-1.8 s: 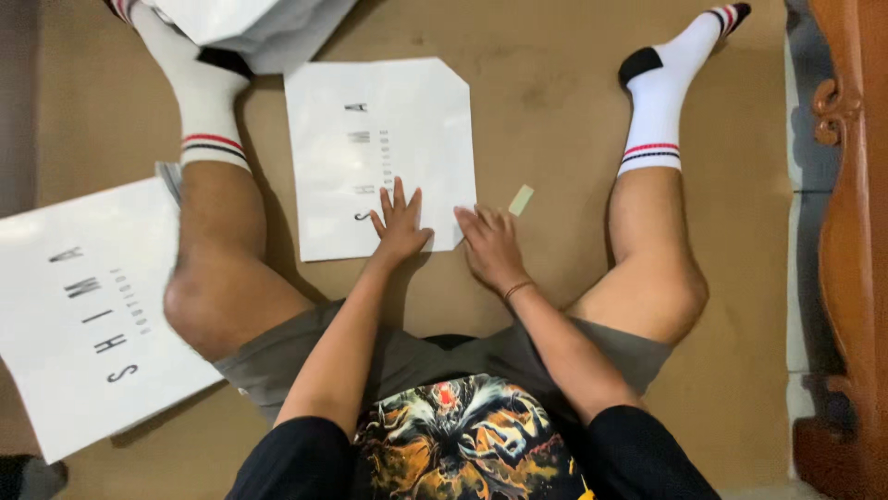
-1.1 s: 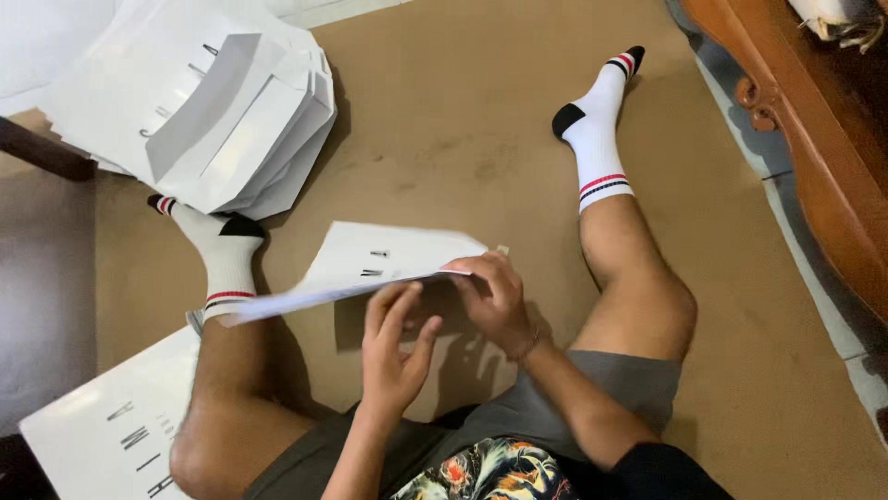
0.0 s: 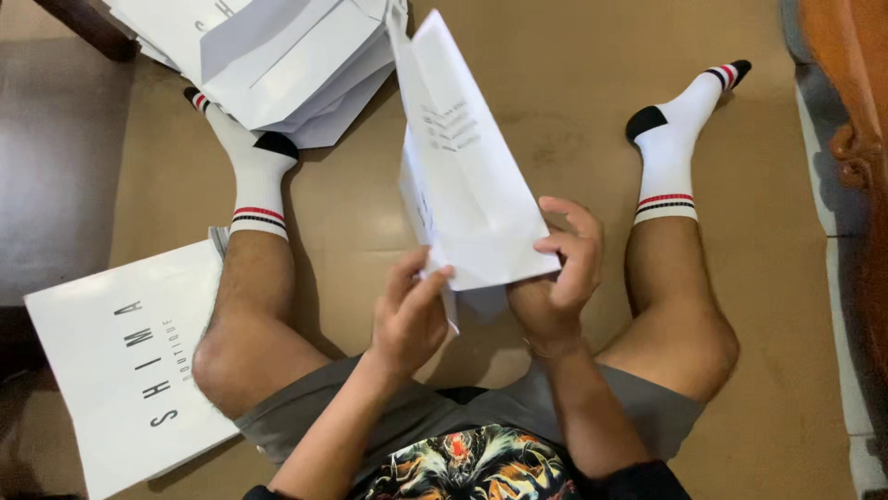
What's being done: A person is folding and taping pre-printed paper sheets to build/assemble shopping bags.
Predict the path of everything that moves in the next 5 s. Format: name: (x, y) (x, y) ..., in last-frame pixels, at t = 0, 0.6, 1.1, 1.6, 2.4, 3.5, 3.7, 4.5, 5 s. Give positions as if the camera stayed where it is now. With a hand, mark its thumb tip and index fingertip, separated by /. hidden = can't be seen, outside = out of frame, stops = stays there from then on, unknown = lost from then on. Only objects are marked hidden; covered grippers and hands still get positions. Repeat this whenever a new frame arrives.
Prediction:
white SHIMA paper bag: (458, 181) (441, 193) (472, 199) (422, 222) (408, 224) (408, 224) (410, 223) (411, 225) (450, 215)
small pale green creasing tool: (540, 249) (540, 249) (540, 249) (540, 249) (540, 249) (540, 249) (544, 260) (453, 336) (495, 338)
left hand: (427, 278)/(447, 264) (427, 288)/(419, 242) (469, 267)/(476, 258) (395, 254)/(353, 247) (484, 275)/(483, 250) (485, 275)/(484, 250) (491, 285)/(482, 252) (474, 271)/(474, 249) (372, 289)/(358, 252)
right hand: (515, 230)/(545, 256) (491, 274)/(480, 262) (481, 265)/(473, 257) (502, 272)/(509, 270) (506, 279)/(502, 274) (518, 283)/(508, 267) (546, 265)/(540, 248) (472, 347)/(463, 338) (531, 283)/(515, 254)

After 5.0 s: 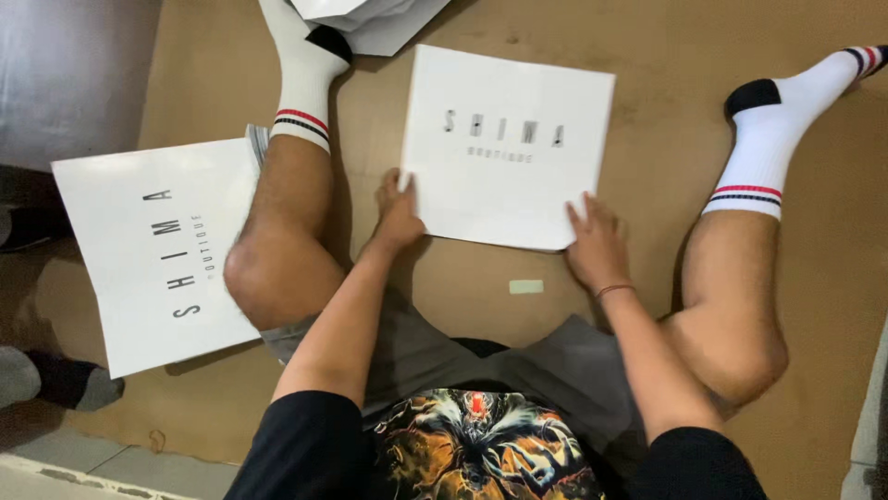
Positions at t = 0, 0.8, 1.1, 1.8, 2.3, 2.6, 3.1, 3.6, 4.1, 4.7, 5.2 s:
white SHIMA paper bag: (506, 149) (525, 156) (522, 152) (508, 172) (491, 173) (494, 168) (506, 169) (500, 184) (508, 168) (510, 151) (513, 146)
small pale green creasing tool: (526, 286) (526, 286) (526, 286) (530, 285) (608, 120) (521, 207) (551, 229) (592, 223) (637, 216) stops
left hand: (409, 211)/(401, 170) (442, 149)/(440, 148) (483, 162)/(459, 135) (484, 175)/(468, 172) (475, 193)/(464, 203) (473, 190)/(464, 198) (514, 224)/(478, 175) (420, 204)/(424, 194) (424, 207)/(426, 192) (437, 215)/(432, 200) (458, 195)/(437, 165)
right hand: (574, 238)/(565, 205) (600, 186)/(607, 178) (564, 178)/(606, 160) (541, 293)/(527, 278) (606, 134)/(603, 130) (526, 218)/(519, 217) (554, 254)/(536, 241) (592, 196)/(592, 173) (569, 273)/(573, 232) (558, 210)/(566, 213) (457, 205)/(470, 176)

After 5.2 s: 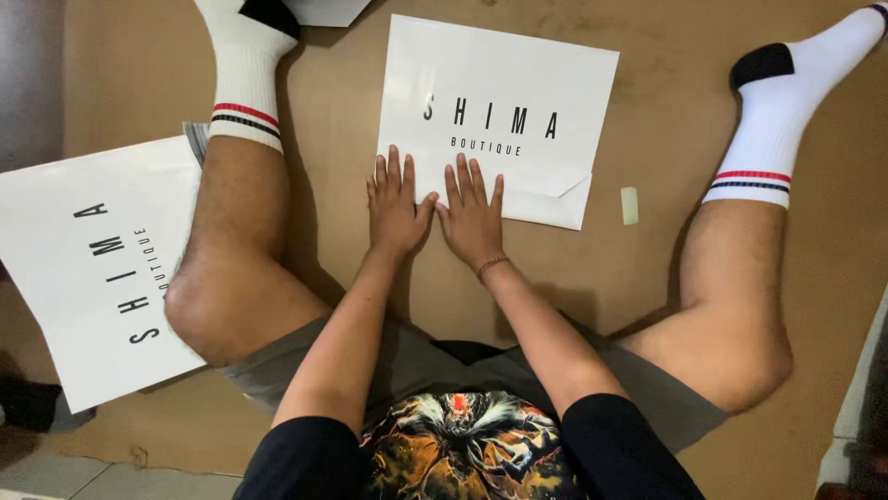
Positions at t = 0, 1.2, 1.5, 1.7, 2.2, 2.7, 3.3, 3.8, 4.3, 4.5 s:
white SHIMA paper bag: (494, 122) (498, 116) (493, 119) (490, 119) (483, 117) (452, 155) outside stops
white SHIMA paper bag: (104, 271) (104, 271) (104, 271) (104, 271) (104, 271) (104, 271) (104, 271) (134, 257) (126, 252) (70, 272)
left hand: (433, 190)/(409, 156) (453, 198)/(411, 171) (444, 187)/(420, 156) (447, 190)/(418, 158) (441, 187)/(406, 153) (363, 180)/(339, 171) (216, 34)/(207, 31) (98, 278)/(53, 286) (80, 290)/(61, 302) outside/(11, 321)
right hand: (433, 200)/(446, 166) (528, 203)/(555, 192) (487, 210)/(476, 178) (453, 201)/(468, 168) (559, 206)/(574, 175) (547, 236)/(545, 195) (488, 169)/(485, 159) (500, 212)/(505, 200) stops

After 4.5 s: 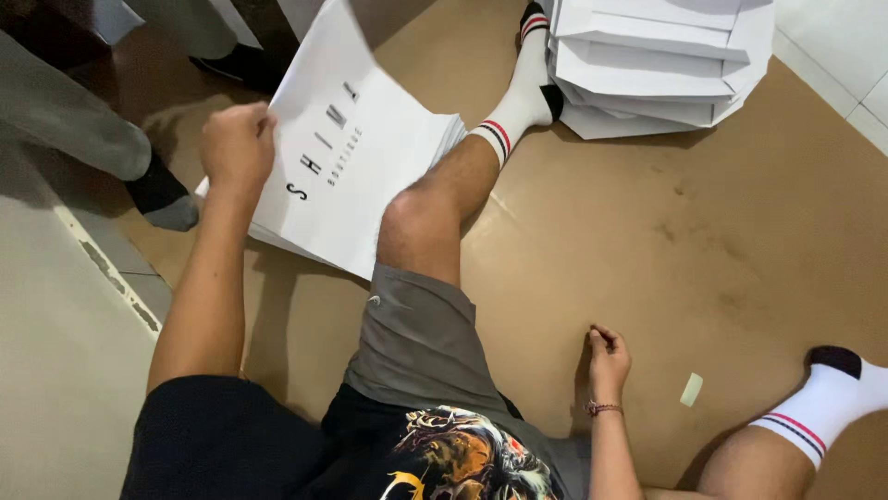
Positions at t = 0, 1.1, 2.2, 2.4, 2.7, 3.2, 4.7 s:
white SHIMA paper bag: (340, 146) (569, 296) (551, 292) (551, 290) (550, 290) (562, 267) (776, 279)
left hand: (267, 121)/(260, 141) (565, 296)/(577, 264) (612, 307)/(635, 303) (612, 305)/(639, 304) (620, 313)/(637, 307) (621, 312)/(641, 306) (714, 387)/(799, 336)
right hand: (596, 334)/(597, 328) (629, 332)/(630, 331) (634, 338)/(634, 317) (633, 340)/(632, 314) (627, 341)/(626, 314) (681, 381)/(693, 378) (699, 378)/(751, 350)

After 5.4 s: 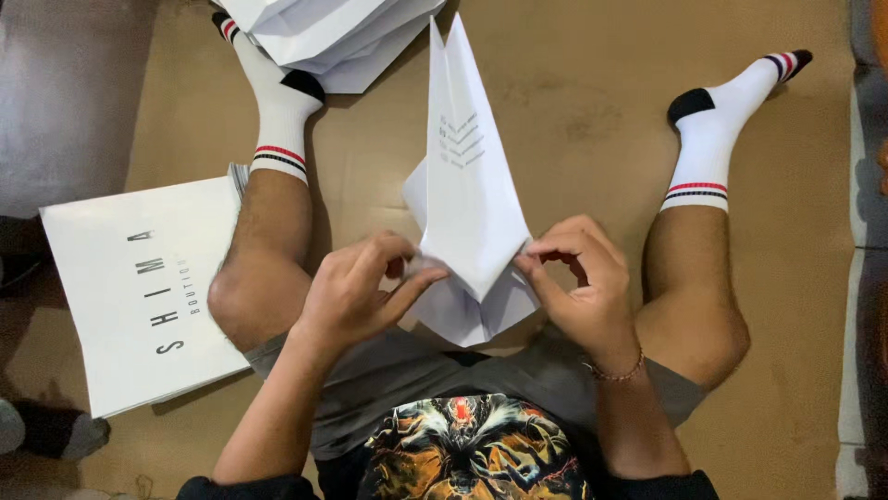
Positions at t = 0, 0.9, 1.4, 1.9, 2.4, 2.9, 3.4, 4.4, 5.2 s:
white SHIMA paper bag: (469, 194) (489, 224) (425, 199) (415, 201) (414, 201) (419, 199) (429, 196) (439, 198) (436, 192)
small pale green creasing tool: (563, 250) (563, 250) (563, 250) (563, 250) (563, 250) (552, 232) (476, 282) hidden hidden
left hand: (429, 267)/(413, 252) (476, 248)/(479, 239) (509, 234)/(486, 229) (497, 245)/(490, 219) (495, 248)/(489, 223) (515, 262)/(492, 219) (498, 239)/(496, 216) (492, 287)/(475, 231) (498, 287)/(469, 221)
right hand: (513, 260)/(522, 251) (498, 248)/(488, 240) (513, 243)/(519, 246) (510, 258)/(509, 241) (507, 267)/(510, 255) (541, 245)/(545, 239) (497, 302)/(489, 296) (527, 269)/(520, 240) (499, 275)/(507, 265)

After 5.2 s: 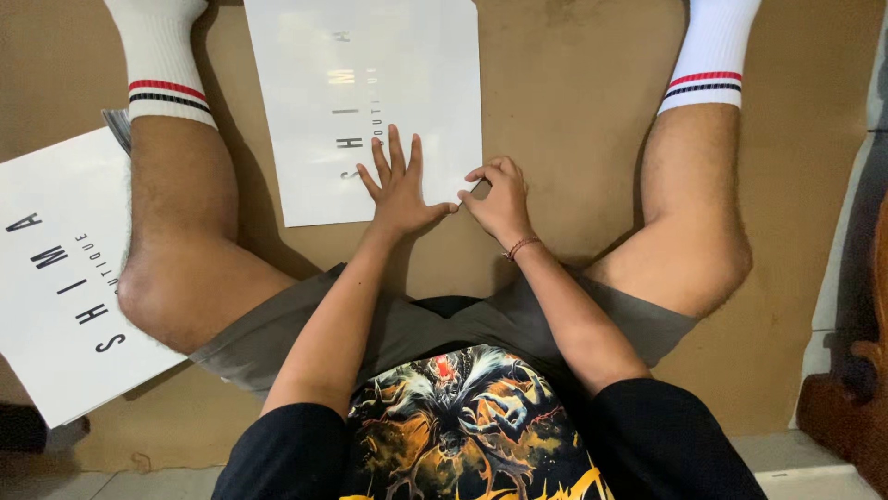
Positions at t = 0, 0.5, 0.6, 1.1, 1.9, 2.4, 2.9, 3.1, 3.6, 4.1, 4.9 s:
white SHIMA paper bag: (372, 104) (370, 102) (372, 99) (371, 95) (366, 97) (364, 100) (361, 106) (385, 61) (440, 76) (362, 75) (433, 77)
small pale green creasing tool: hidden hidden hidden hidden (481, 168) (519, 149) hidden hidden hidden hidden hidden
left hand: (461, 211)/(418, 137) (452, 192)/(414, 134) (453, 190)/(416, 132) (453, 188)/(417, 131) (451, 182)/(408, 119) (425, 160)/(407, 134) (458, 241)/(450, 184) (481, 252)/(437, 161) (418, 221)/(442, 204) (362, 231)/(322, 226) (466, 183)/(426, 87)
right hand: (461, 196)/(469, 183) (459, 196)/(467, 183) (451, 206)/(468, 181) (461, 205)/(475, 177) (481, 172)/(487, 168) (474, 189)/(459, 159) (538, 137)/(554, 129) (512, 231)/(486, 154) (488, 174)/(529, 199) (481, 195)/(461, 186) (504, 152)/(485, 143)

